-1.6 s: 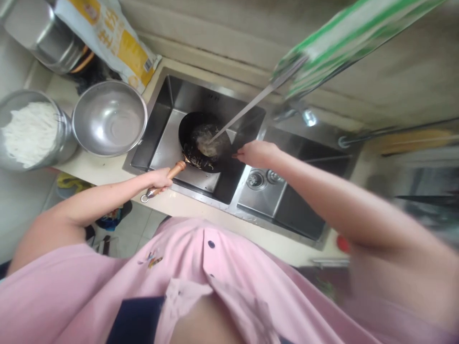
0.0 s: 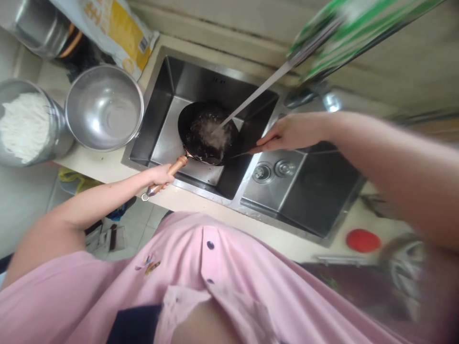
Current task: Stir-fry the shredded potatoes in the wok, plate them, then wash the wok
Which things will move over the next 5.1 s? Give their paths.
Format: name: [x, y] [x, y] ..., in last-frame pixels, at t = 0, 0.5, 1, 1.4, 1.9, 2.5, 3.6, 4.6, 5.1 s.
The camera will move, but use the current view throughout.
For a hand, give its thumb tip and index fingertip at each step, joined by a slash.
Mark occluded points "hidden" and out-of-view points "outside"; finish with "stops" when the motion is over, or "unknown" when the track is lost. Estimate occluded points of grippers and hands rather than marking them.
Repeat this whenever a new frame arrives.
metal spatula with wooden handle: [240, 154] [234, 154] [223, 150] [232, 155] [234, 157] [228, 155] [226, 146] [229, 149] [230, 151]
right hand: [256, 149]/[253, 146] [244, 155]/[241, 154] [235, 142]/[235, 143] [242, 153]/[243, 154] [247, 155]/[247, 157] [238, 158]/[240, 159] [238, 143]/[235, 142] unknown

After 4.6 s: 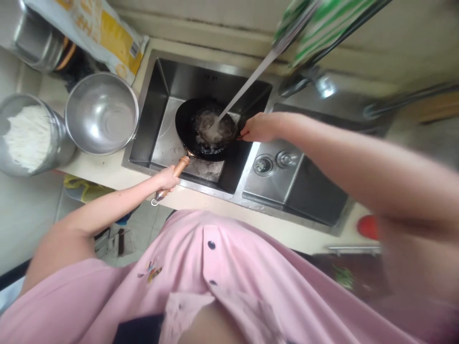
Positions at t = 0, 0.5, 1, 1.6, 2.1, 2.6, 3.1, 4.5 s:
metal spatula with wooden handle: [226, 144] [228, 145] [232, 151] [225, 147] [234, 153] [234, 142] [234, 127] [212, 146]
left hand: [180, 184]/[178, 175] [180, 184]/[179, 175] [179, 185]/[178, 175] [181, 183]/[179, 175] [177, 183]/[170, 175] [174, 178]/[168, 174] [174, 175]/[168, 173] [226, 159]/[217, 164]

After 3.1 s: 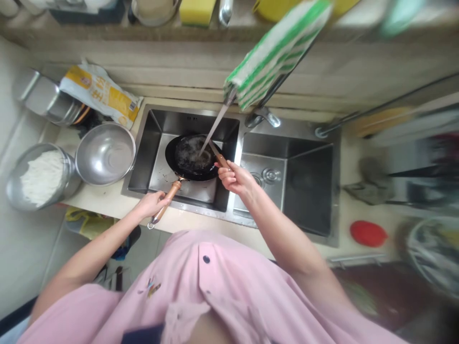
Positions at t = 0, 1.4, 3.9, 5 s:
metal spatula with wooden handle: [217, 155] [200, 172] [158, 182] [160, 181]
yellow and green sponge: [196, 11] [196, 11] [195, 154] [195, 163]
left hand: [170, 199]/[165, 198] [212, 181]/[207, 187] [157, 201]/[149, 208] [160, 200]/[153, 205]
right hand: [225, 162]/[218, 163] [222, 186]/[223, 196] [198, 154]/[197, 154] [193, 154]/[195, 156]

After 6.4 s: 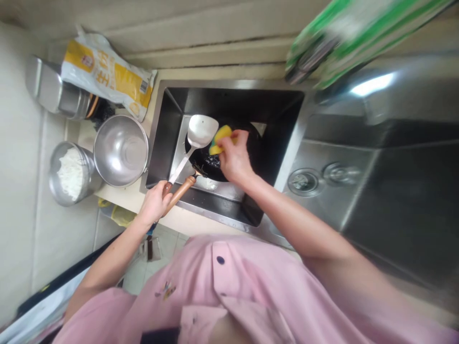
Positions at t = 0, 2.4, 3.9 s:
metal spatula with wooden handle: [182, 164] [206, 163] [210, 164]
left hand: [171, 194]/[170, 187] [189, 197]/[188, 192] [192, 198]/[191, 190]
right hand: [220, 149]/[216, 143] [226, 152]/[225, 148] [229, 161]/[232, 155]

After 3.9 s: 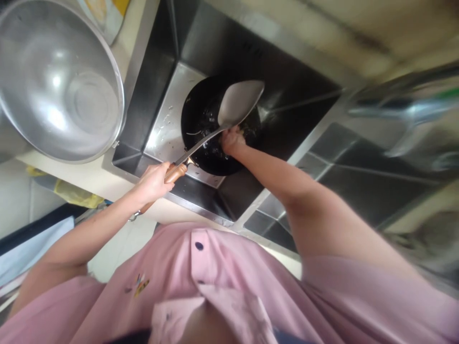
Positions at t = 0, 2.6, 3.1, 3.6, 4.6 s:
metal spatula with wooden handle: [200, 144] [209, 145] [208, 148] [205, 146] [188, 131]
yellow and green sponge: hidden hidden [196, 116] [214, 150] [259, 104]

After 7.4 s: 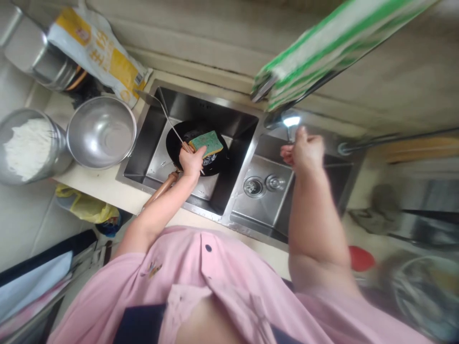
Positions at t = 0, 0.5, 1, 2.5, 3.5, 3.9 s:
black wok with wooden handle: [197, 148] [197, 148] [197, 148] [189, 148] [186, 153] [197, 148]
metal spatula with wooden handle: [181, 130] [184, 121] [183, 122] [159, 144] [185, 147] [253, 171]
yellow and green sponge: [222, 115] [218, 138] [215, 142] [200, 135] hidden hidden

